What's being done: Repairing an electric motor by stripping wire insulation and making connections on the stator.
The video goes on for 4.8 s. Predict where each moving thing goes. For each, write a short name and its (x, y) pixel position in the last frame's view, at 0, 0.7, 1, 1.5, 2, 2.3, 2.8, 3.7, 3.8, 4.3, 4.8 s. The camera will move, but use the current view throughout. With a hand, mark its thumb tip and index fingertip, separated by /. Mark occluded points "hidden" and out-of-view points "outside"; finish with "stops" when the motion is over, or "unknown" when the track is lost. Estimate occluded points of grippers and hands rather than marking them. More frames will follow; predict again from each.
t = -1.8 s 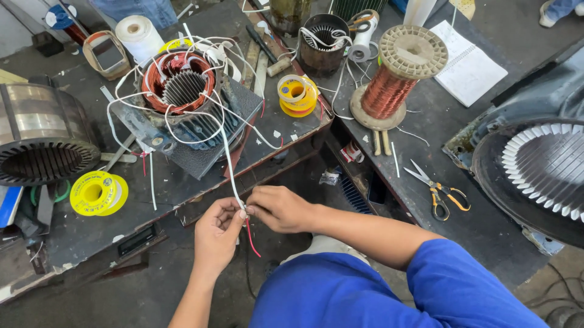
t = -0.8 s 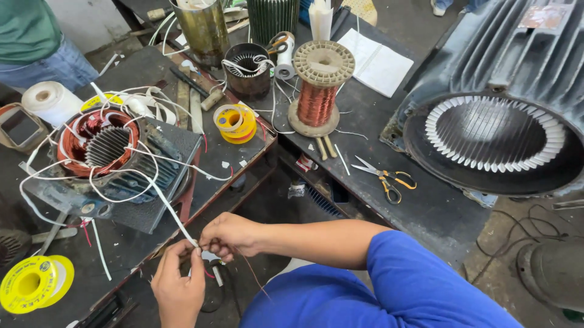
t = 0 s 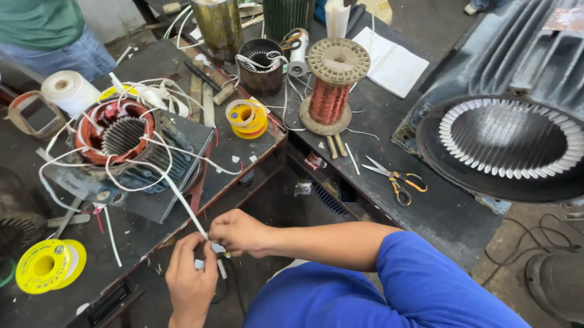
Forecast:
white-sleeved stator lead wire with red tip: (190, 213) (190, 211) (199, 217) (206, 233) (193, 236) (188, 242) (192, 235) (176, 221) (174, 221) (181, 218) (190, 234)
large spool of copper wire: (331, 91) (331, 91) (331, 91) (331, 91) (331, 91) (331, 91) (331, 91) (352, 81) (374, 59) (393, 79) (394, 83)
left hand: (205, 244)/(201, 237) (205, 244)/(205, 238) (208, 244)/(205, 235) (223, 261)/(221, 246) (215, 269)/(213, 258) (213, 277)/(210, 266) (216, 271)/(216, 263) (218, 226)/(218, 224) (219, 224)/(218, 223) (223, 217)/(224, 216) (226, 225)/(225, 226)
right hand: (211, 235)/(222, 237) (212, 237)/(217, 239) (217, 235)/(221, 240) (223, 259)/(220, 257) (214, 269)/(213, 270) (212, 276)/(215, 278) (219, 270)/(213, 264) (386, 58)/(388, 61) (409, 44)/(409, 43) (413, 68)/(416, 69) (330, 151)/(338, 135)

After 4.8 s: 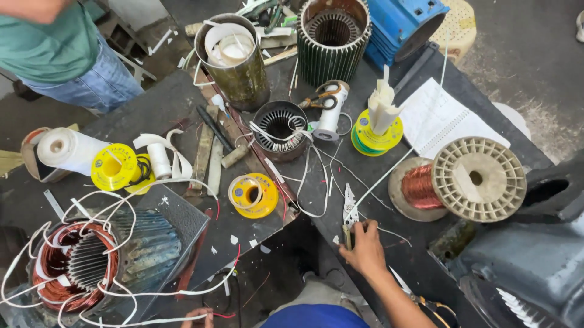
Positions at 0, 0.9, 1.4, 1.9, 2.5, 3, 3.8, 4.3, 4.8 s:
white-sleeved stator lead wire with red tip: (169, 320) (153, 311) hidden hidden hidden hidden hidden hidden hidden
green-handled long-nose pliers: hidden hidden hidden (266, 1) (266, 1) (268, 1) outside (265, 92) (265, 264)
left hand: (210, 309)/(209, 309) (191, 326)/(192, 326) unknown
right hand: (341, 247)/(355, 231) (307, 163)/(308, 159) (283, 68)/(284, 69) (270, 42)/(272, 44) (254, 29)/(265, 31) (261, 30)/(269, 18) (265, 4)/outside (265, 124)/(270, 135) (274, 287)/(266, 278)

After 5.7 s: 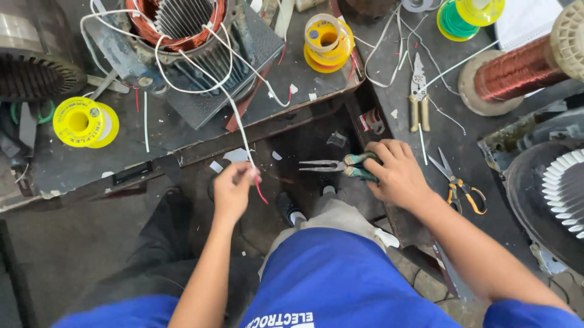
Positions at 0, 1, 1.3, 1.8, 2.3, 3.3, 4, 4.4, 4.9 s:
white-sleeved stator lead wire with red tip: (243, 133) (268, 134) (268, 132) (270, 132) (266, 128) (271, 127) (272, 126) (270, 130) (270, 131)
green-handled long-nose pliers: (347, 166) (333, 154) (335, 154) (337, 156) (330, 155) (328, 159) (335, 183) (349, 168) (301, 149)
left hand: (253, 171)/(254, 167) (284, 178)/(286, 174) (284, 176)/(286, 173) (283, 175)/(284, 172) (279, 176)/(281, 171) (284, 176)/(286, 170) (286, 172)/(289, 168) (292, 179)/(291, 173) (296, 179)/(295, 171)
right hand: (367, 175)/(373, 168) (369, 139)/(376, 143) (370, 139)/(376, 143) (374, 150)/(371, 150) (362, 148)/(365, 145) (348, 152)/(354, 155) (357, 204)/(356, 200) (347, 189)/(346, 184) (298, 170)/(299, 173)

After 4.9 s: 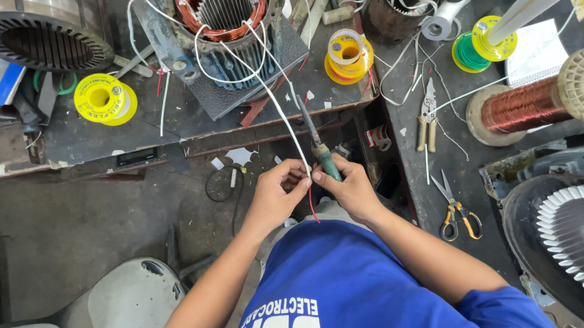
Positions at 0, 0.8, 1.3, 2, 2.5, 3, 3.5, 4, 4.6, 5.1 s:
white-sleeved stator lead wire with red tip: (291, 131) (289, 130) (282, 128) (287, 131) (290, 131) (286, 127) (288, 127) (286, 124) (297, 120) (293, 124)
green-handled long-nose pliers: (320, 150) (373, 188) (313, 162) (332, 152) (365, 203) (334, 176) (331, 173) stops
left hand: (310, 180)/(310, 172) (310, 175)/(306, 164) (307, 177)/(304, 169) (312, 174)/(307, 165) (319, 173)/(315, 160) (318, 171)/(313, 161) (317, 172)/(313, 162) (322, 176)/(322, 148) (326, 173)/(335, 151) (325, 175)/(334, 150)
right hand: (313, 172)/(313, 174) (365, 211)/(366, 213) (319, 174)/(325, 170) (342, 163)/(354, 161) (376, 229)/(369, 228) (341, 204)/(339, 206) (339, 198)/(342, 200) (342, 194)/(345, 195) (335, 187)/(333, 193) (334, 194)/(332, 198)

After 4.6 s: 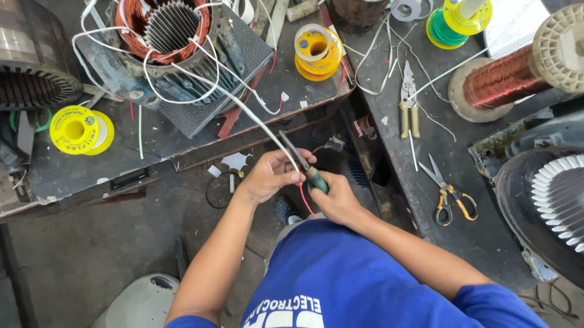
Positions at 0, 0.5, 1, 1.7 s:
right hand: (315, 189)/(314, 195) (315, 196)/(313, 200) (315, 200)/(314, 202) (324, 194)/(334, 195)

